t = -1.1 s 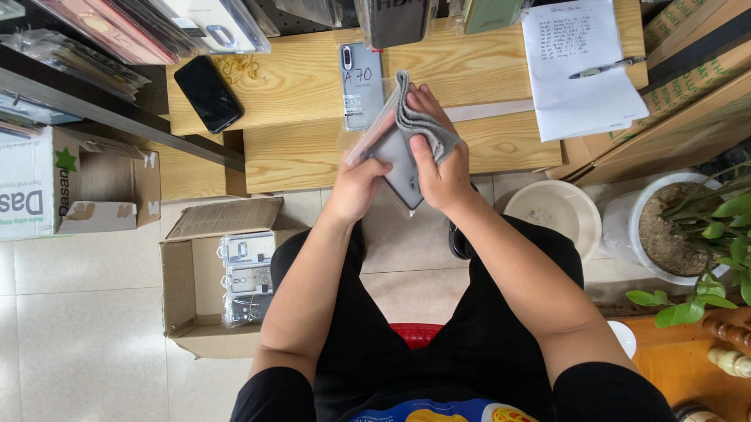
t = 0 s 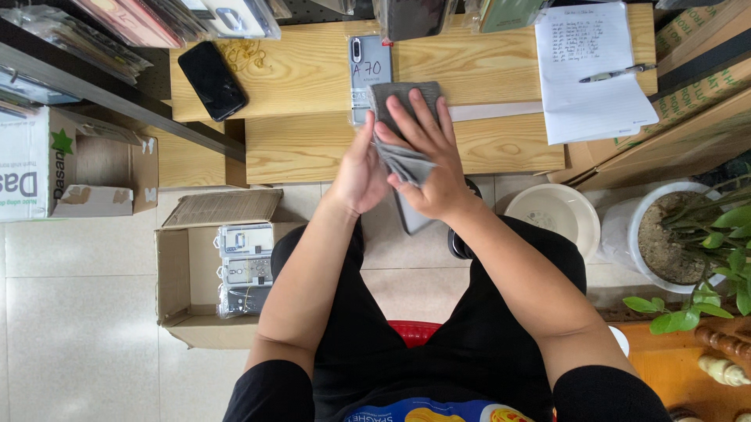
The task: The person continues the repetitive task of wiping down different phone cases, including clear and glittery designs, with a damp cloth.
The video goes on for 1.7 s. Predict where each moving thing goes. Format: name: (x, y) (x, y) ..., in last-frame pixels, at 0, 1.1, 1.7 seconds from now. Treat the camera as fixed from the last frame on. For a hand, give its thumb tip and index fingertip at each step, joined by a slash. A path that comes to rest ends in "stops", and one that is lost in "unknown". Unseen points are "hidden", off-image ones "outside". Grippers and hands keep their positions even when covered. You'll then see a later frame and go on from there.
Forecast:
phone case in clear plastic bag: (400, 182) (367, 89) (327, 84)
gray cleaning cloth: (405, 135) (396, 157) (404, 170)
left hand: (367, 118)/(412, 111) (352, 118)/(354, 84) (319, 106)/(286, 61)
right hand: (386, 181)/(376, 128) (374, 207)/(356, 171) (440, 145)/(420, 146)

